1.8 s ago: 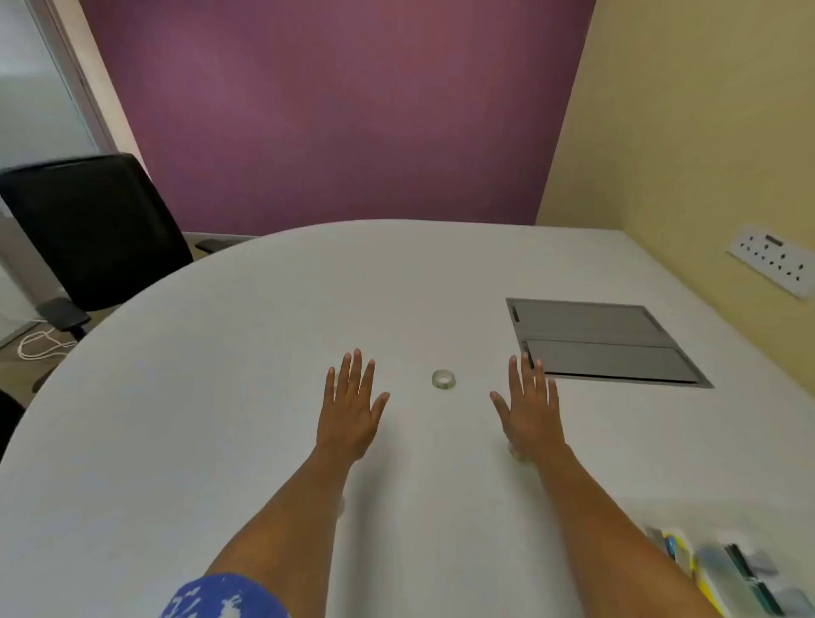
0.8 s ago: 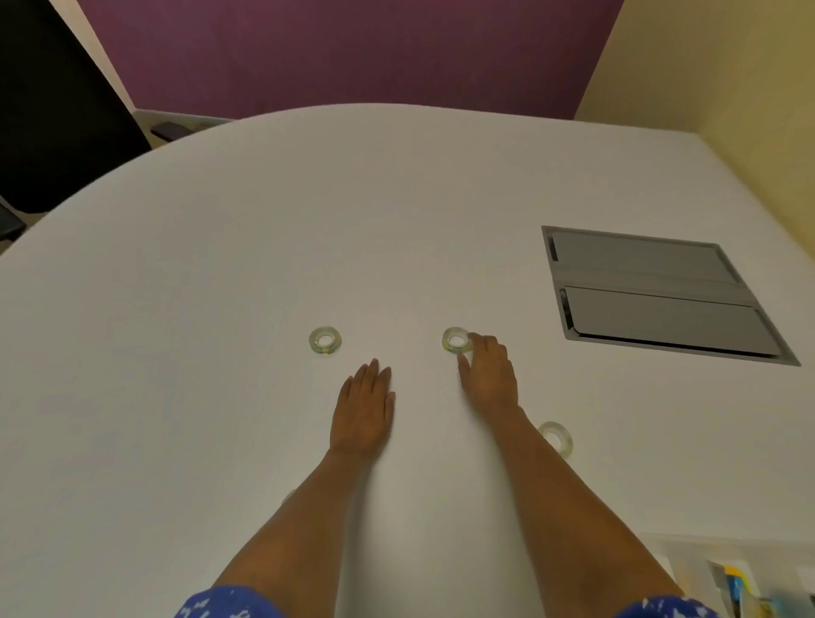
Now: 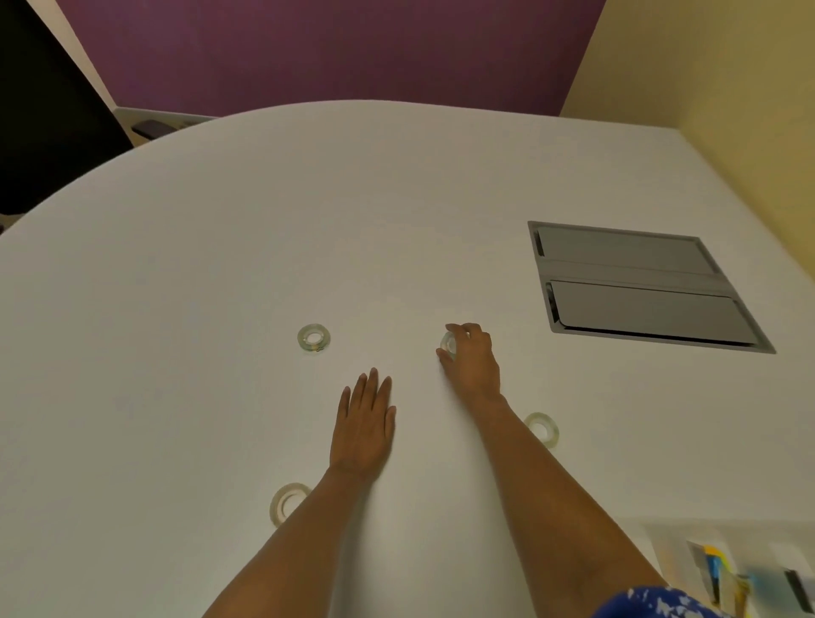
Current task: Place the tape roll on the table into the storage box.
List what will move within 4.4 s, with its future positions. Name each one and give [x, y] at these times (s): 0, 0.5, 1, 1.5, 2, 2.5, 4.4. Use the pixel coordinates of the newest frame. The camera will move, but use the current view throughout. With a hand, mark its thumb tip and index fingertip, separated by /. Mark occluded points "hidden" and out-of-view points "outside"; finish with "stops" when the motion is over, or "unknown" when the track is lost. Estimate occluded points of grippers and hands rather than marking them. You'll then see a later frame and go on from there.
clear tape roll: [453, 343] [508, 411] [617, 521] [626, 566] [619, 565] [619, 565] hidden
clear tape roll: [313, 336] [313, 336] [313, 336] [313, 336] [313, 336] [313, 336] [330, 325]
left hand: [387, 404]/[383, 371] [398, 500]/[393, 455] [407, 542]/[400, 492] [408, 540]/[401, 491] [408, 540]/[401, 491] [407, 539]/[402, 490] [388, 405]/[375, 369]
right hand: [443, 348]/[450, 325] [497, 421]/[506, 386] [598, 531]/[614, 486] [608, 581]/[623, 539] [607, 588]/[628, 538] [609, 582]/[622, 539] [325, 334]/[325, 308]

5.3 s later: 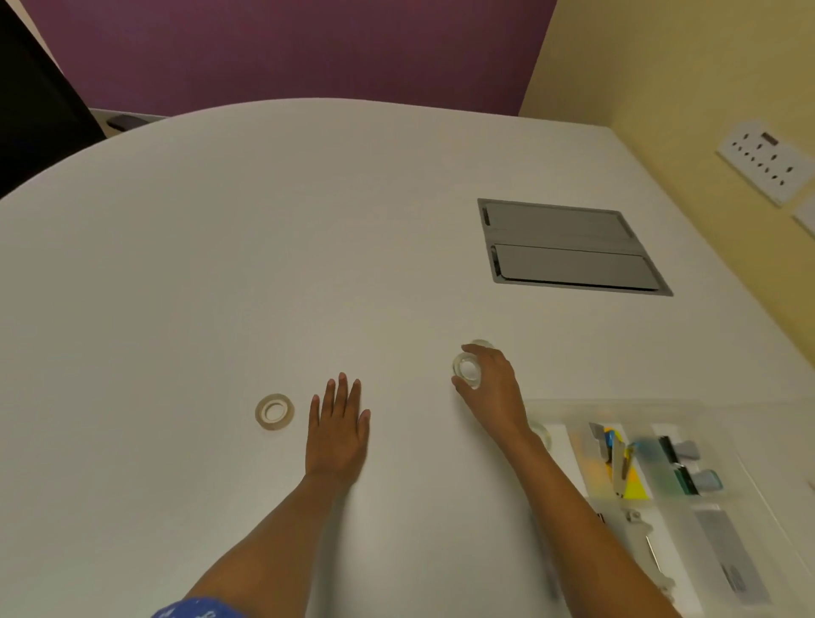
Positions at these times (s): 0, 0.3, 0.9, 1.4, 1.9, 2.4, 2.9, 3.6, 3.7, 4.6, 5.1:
clear tape roll: [467, 368] [533, 404] [547, 439] [545, 437] stops
clear tape roll: [481, 347] [481, 347] [481, 347] [481, 347] [481, 347] [481, 347] [477, 349] [484, 350] [497, 357] [544, 452] [544, 448]
left hand: [361, 410]/[350, 376] [368, 426]/[354, 391] [370, 428]/[356, 393] [370, 428]/[356, 392] [370, 428]/[356, 393] [371, 429]/[357, 393] [377, 418]/[366, 381] [377, 417]/[367, 380] [376, 417]/[367, 382] [371, 436]/[364, 399] [370, 436]/[364, 400]
right hand: [457, 379]/[468, 348] [517, 412]/[532, 379] [535, 444]/[552, 414] [533, 441]/[546, 418] [533, 446]/[544, 420] [514, 376]/[523, 353] [469, 360]/[482, 331] [479, 352]/[483, 335] [488, 360]/[494, 340] [534, 472]/[534, 434] [546, 465]/[535, 438]

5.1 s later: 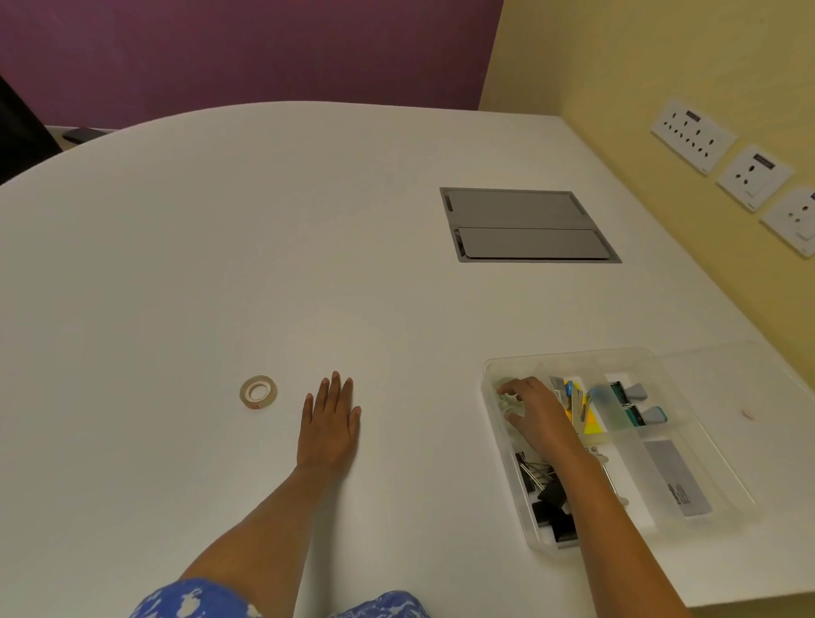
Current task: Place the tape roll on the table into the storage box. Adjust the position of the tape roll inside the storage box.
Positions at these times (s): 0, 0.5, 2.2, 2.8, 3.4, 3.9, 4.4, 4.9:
beige tape roll: [259, 391] [259, 391] [344, 355] [519, 387] [532, 393] stops
left hand: [351, 406]/[343, 374] [352, 406]/[343, 375] [351, 407]/[342, 375] [351, 407]/[343, 376] [352, 405]/[345, 377] [441, 369]/[445, 360] [506, 362]/[509, 356] [507, 379]/[504, 365]
right hand: [513, 415]/[502, 392] [460, 354]/[452, 340] [336, 363]/[327, 335] [512, 396]/[513, 370] [532, 398]/[525, 370] [549, 379]/[539, 367] [563, 371]/[549, 362] [538, 381]/[521, 372]

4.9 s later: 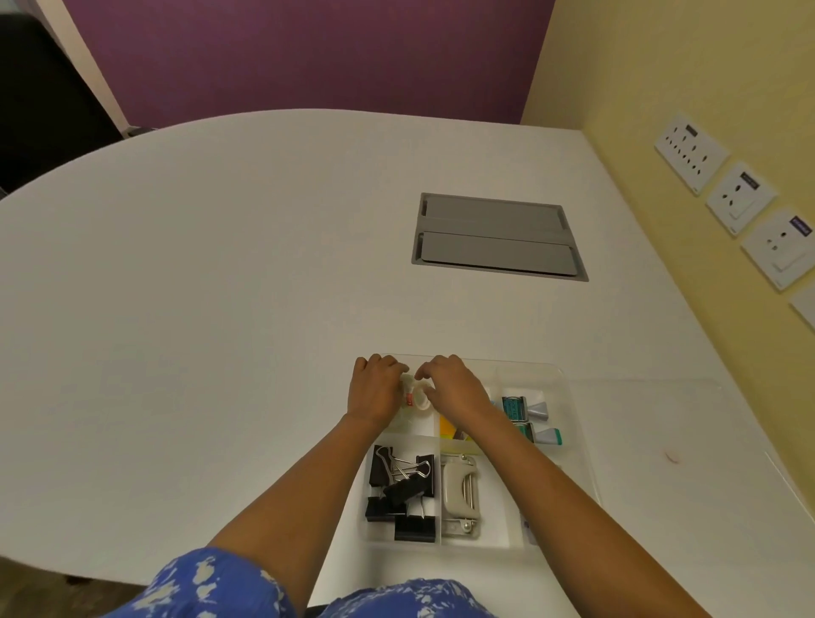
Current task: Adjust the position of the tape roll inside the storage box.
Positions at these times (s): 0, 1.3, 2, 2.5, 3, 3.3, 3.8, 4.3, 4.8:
beige tape roll: [419, 396] [429, 385] [416, 426] stops
left hand: [400, 375]/[407, 362] [401, 403]/[399, 400] [389, 412]/[395, 387] [387, 389]/[396, 383] [392, 385]/[395, 380] [386, 382]/[391, 376] [402, 387]/[400, 377] stops
right hand: [428, 382]/[417, 372] [440, 368]/[437, 361] [432, 396]/[419, 383] [416, 395]/[405, 391] [410, 392]/[407, 382] [416, 378]/[418, 372] [428, 375]/[432, 367] [424, 388]/[420, 379] [421, 394]/[419, 379]

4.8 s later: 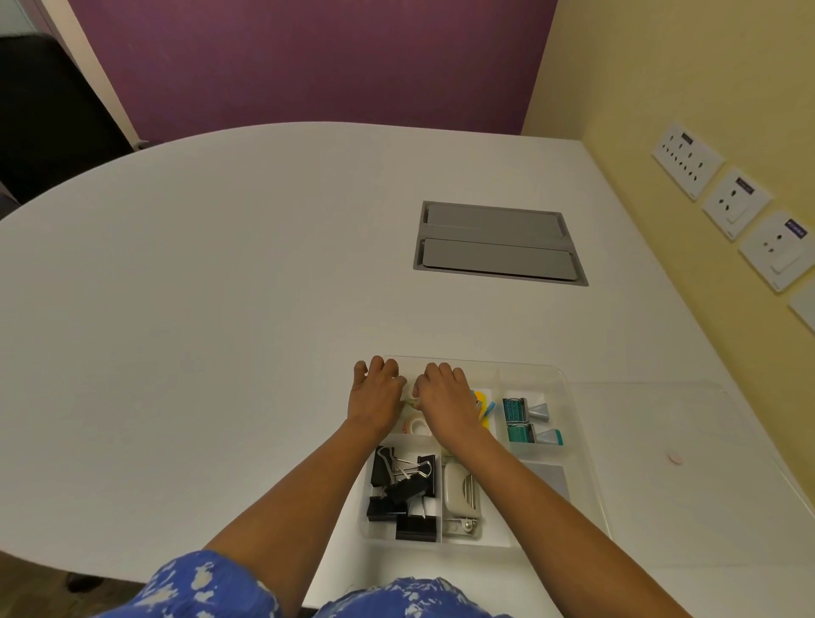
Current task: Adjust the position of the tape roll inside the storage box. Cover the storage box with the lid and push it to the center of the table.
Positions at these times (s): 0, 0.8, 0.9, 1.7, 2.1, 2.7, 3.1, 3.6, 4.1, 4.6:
left hand: [402, 392]/[401, 378] [402, 391]/[402, 378] [401, 391]/[401, 378] [406, 405]/[396, 396] [395, 404]/[389, 395] [393, 390]/[402, 381] [385, 421]/[393, 404] [425, 432]/[430, 414] [612, 420]/[605, 399] [628, 441]/[577, 414]
right hand: [422, 395]/[420, 381] [416, 391]/[411, 379] [417, 391]/[409, 378] [403, 422]/[402, 413] [403, 422]/[404, 415] [426, 384]/[422, 369] [430, 419]/[429, 400] [484, 437]/[480, 414] [663, 430]/[656, 410] [749, 453]/[767, 433]

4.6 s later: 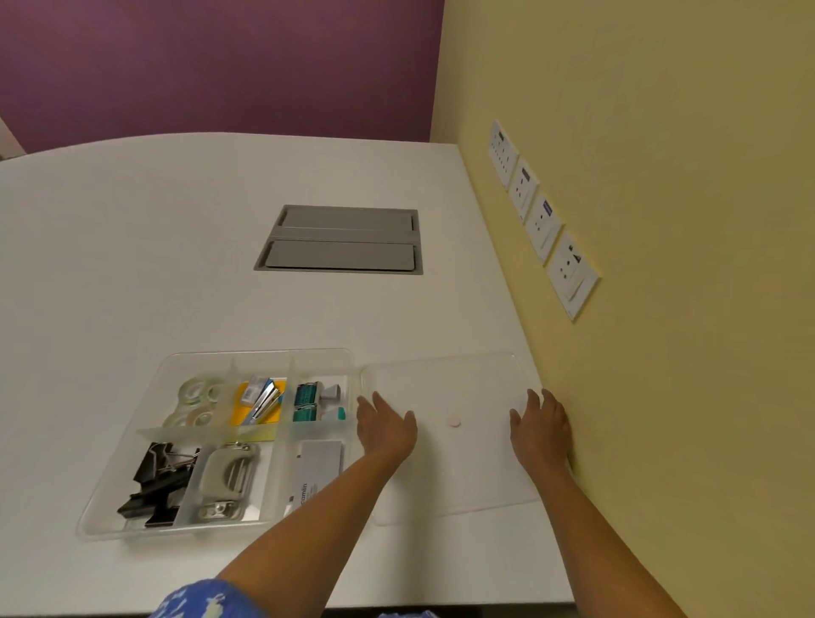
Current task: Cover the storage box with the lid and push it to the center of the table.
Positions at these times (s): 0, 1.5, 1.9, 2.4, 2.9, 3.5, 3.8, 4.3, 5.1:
clear plastic lid with red dot: [453, 423] [416, 322] [315, 339] [250, 402] [247, 428] [264, 426] [264, 427] [264, 429] [258, 423]
left hand: [407, 409]/[370, 391] [292, 266]/[308, 240] [203, 349]/[214, 315] [140, 356]/[150, 361] [143, 374]/[145, 370] [170, 358]/[179, 363] [180, 350]/[190, 362] [181, 348]/[194, 364] [164, 373]/[166, 370]
right hand: [517, 409]/[536, 389] [556, 343]/[531, 348] [429, 341]/[428, 332] [351, 384]/[369, 368] [354, 381]/[368, 374] [357, 346]/[362, 358] [359, 345]/[361, 357] [357, 345]/[363, 354] [350, 362]/[361, 369]

